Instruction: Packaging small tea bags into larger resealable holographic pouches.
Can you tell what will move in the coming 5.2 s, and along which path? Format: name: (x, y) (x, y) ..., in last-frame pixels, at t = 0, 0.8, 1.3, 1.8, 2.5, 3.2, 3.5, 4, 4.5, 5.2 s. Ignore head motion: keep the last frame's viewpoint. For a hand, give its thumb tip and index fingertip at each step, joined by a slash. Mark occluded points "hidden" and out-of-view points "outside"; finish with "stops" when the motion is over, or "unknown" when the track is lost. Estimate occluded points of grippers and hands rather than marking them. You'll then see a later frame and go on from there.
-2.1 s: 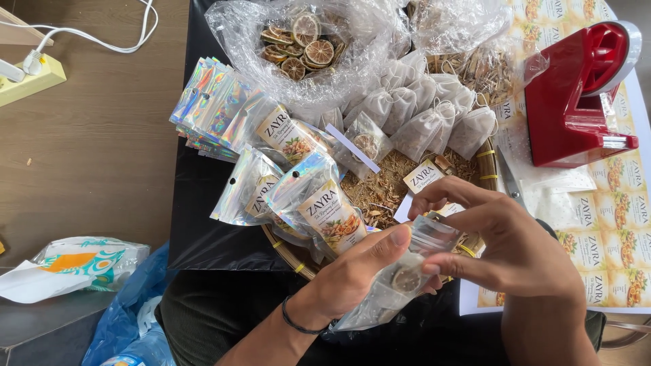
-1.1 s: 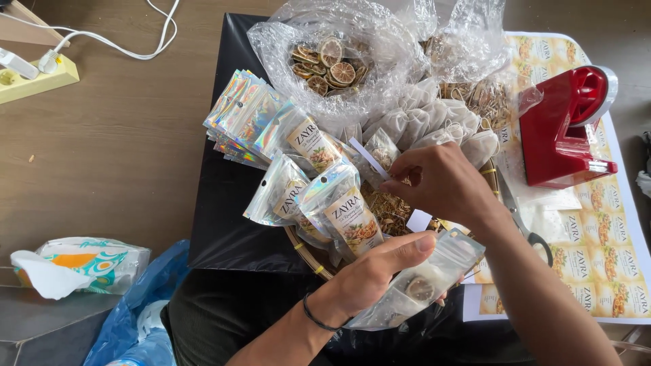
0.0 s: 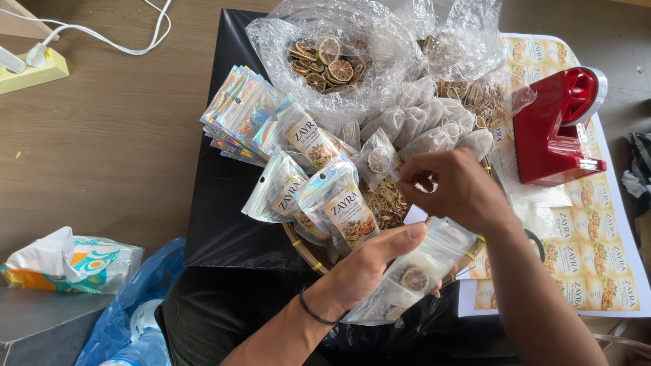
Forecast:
clear-front holographic resealable pouch: (411, 274) (408, 262) (405, 262) (403, 263) (413, 264) (407, 270) (404, 272) (412, 270) stops
tea bag with dried citrus slice: (377, 160) (377, 160) (378, 161) (384, 170) (470, 197) (462, 221) (454, 223) (456, 231) (456, 238) (444, 234)
left hand: (417, 231)/(448, 244) (398, 213)/(442, 225) (396, 213)/(441, 222) (395, 216)/(438, 227) (419, 220)/(444, 225) (416, 230)/(429, 229) (413, 229)/(422, 224) (423, 227)/(441, 240) (429, 234)/(445, 246) (420, 227)/(442, 232)
right hand: (407, 191)/(405, 189) (473, 163)/(480, 149) (386, 168)/(394, 142) (382, 186)/(403, 172) (483, 209)/(474, 176) (476, 229)/(476, 203) (460, 228)/(454, 218) (461, 237)/(464, 232) (456, 236)/(456, 240) (460, 236)/(454, 227)

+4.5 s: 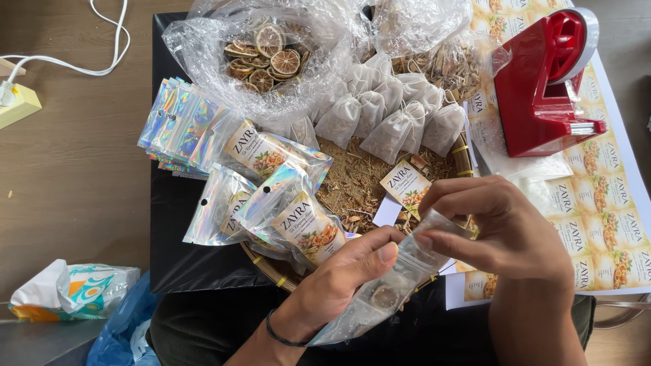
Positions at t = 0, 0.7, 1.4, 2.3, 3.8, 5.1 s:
tea bag with dried citrus slice: (427, 244) (415, 238) (405, 248) (403, 254) (394, 270) (387, 266)
left hand: (390, 247)/(416, 254) (380, 237)/(414, 235) (376, 239)/(392, 228) (382, 249)/(417, 254) (380, 261)/(390, 241) (369, 247)/(387, 232)
right hand: (422, 247)/(425, 248) (430, 243)/(424, 231) (410, 253)/(426, 245) (415, 255)/(429, 253) (413, 282)/(421, 278) (413, 277)/(406, 251)

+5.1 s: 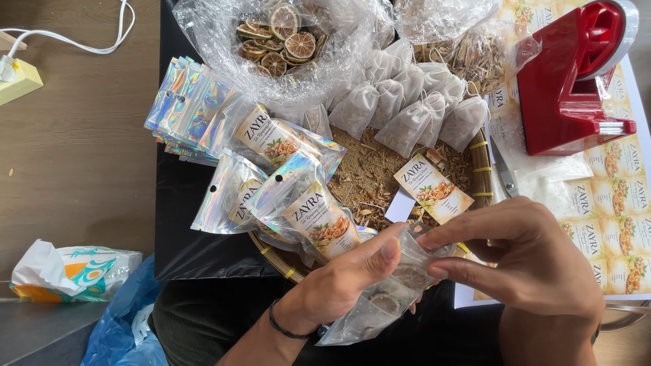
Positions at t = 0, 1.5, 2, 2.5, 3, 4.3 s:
tea bag with dried citrus slice: (411, 269) (404, 279) (403, 276) (403, 278) (400, 278) (397, 276)
left hand: (386, 246)/(401, 229) (391, 252)/(404, 236) (391, 240)/(404, 227) (390, 248)/(407, 230) (391, 237)/(421, 250) (382, 233)/(419, 229)
right hand: (433, 280)/(427, 251) (430, 271)/(418, 275) (429, 267)/(418, 264) (420, 273)/(417, 274) (419, 276)/(399, 261) (434, 265)/(427, 262)

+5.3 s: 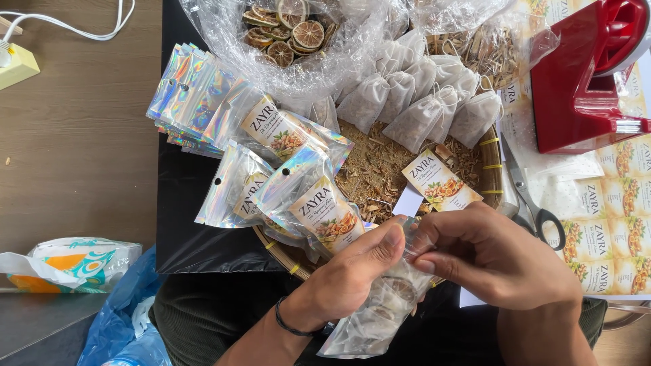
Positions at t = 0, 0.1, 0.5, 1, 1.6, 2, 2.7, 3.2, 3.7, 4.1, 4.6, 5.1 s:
clear-front holographic resealable pouch: (381, 291) (383, 289) (381, 273) (387, 276) (388, 274) (390, 273) (392, 276) (391, 277) (394, 283) stops
tea bag with dried citrus slice: (398, 283) (398, 281) (389, 258) (396, 259) (397, 258) (398, 259) (402, 261) (403, 265) (407, 272) (406, 276) stops
ZAYRA label card: (441, 186) (441, 186) (441, 186) (446, 184) (458, 192) (477, 187) (474, 188) (507, 170) (485, 186) (473, 195) (475, 201) (455, 205)
left hand: (394, 234)/(401, 258) (394, 232)/(419, 246) (366, 210)/(419, 218) (372, 211)/(424, 218) (373, 211)/(424, 216) (375, 212)/(421, 217) (383, 217)/(424, 221) (384, 223)/(424, 226) (393, 229)/(432, 233) (389, 225)/(441, 242) (392, 224)/(446, 236) (392, 225)/(445, 234)
right hand: (422, 266)/(426, 274) (418, 264)/(423, 270) (522, 205)/(504, 183) (442, 203)/(459, 173) (473, 201)/(467, 184) (496, 198)/(504, 196) (492, 201)/(508, 199) (521, 176)/(545, 130) (502, 192)/(526, 123) (494, 195)/(496, 135) (499, 196)/(488, 139) (467, 212)/(465, 140)

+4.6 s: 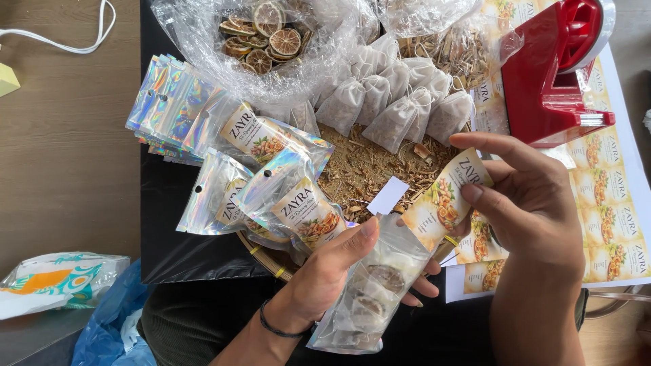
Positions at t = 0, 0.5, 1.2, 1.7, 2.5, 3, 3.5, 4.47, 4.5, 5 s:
ZAYRA label card: (446, 198) (427, 203) (432, 205) (436, 206) (433, 210) (439, 218) (440, 222) (439, 231) stops
left hand: (371, 223)/(424, 233) (371, 225)/(423, 232) (376, 226)/(426, 233) (375, 231)/(424, 237) (375, 226)/(424, 236) (383, 232)/(423, 242) (386, 233)/(425, 247) (389, 237)/(421, 253) (389, 237)/(421, 253) (392, 240)/(426, 250)
right hand: (471, 193)/(459, 139) (442, 210)/(437, 141) (447, 205)/(432, 152) (452, 204)/(443, 160) (454, 209)/(436, 168) (456, 225)/(441, 200) (450, 220)/(445, 202) (448, 231)/(447, 220) (448, 230)/(447, 220) (446, 233)/(446, 230)

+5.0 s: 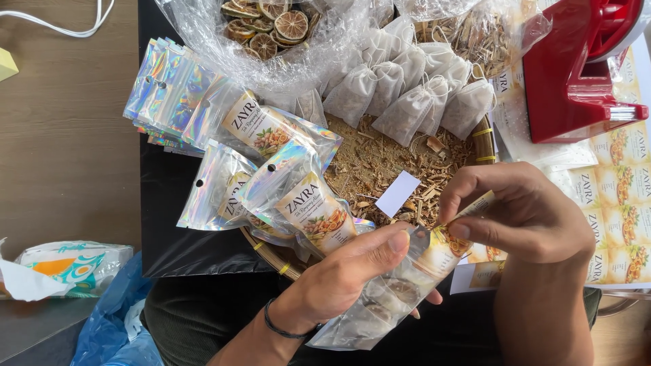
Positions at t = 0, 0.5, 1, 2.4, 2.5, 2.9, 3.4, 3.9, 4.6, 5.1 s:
clear-front holographic resealable pouch: (382, 291) (383, 291) (382, 291) (374, 291) (374, 291) (371, 291) (373, 294) (397, 278) stops
ZAYRA label card: (452, 235) (452, 238) (448, 240) (429, 248) (427, 249) (419, 247) (419, 246) (448, 230) (444, 237) (440, 237)
left hand: (400, 241)/(436, 251) (400, 241)/(436, 248) (399, 241)/(435, 248) (390, 234)/(428, 247) (390, 233)/(426, 247) (386, 232)/(427, 242) (382, 222)/(428, 245) (404, 297)/(426, 239) (403, 296)/(424, 249) (403, 297)/(426, 246)
right hand: (458, 232)/(458, 230) (458, 246)/(451, 248) (447, 249)/(438, 243) (442, 245)/(440, 231) (436, 249)/(432, 240) (439, 236)/(433, 234) (440, 237)/(421, 229) (472, 227)/(459, 210) (464, 232)/(458, 234) (466, 231)/(457, 225)

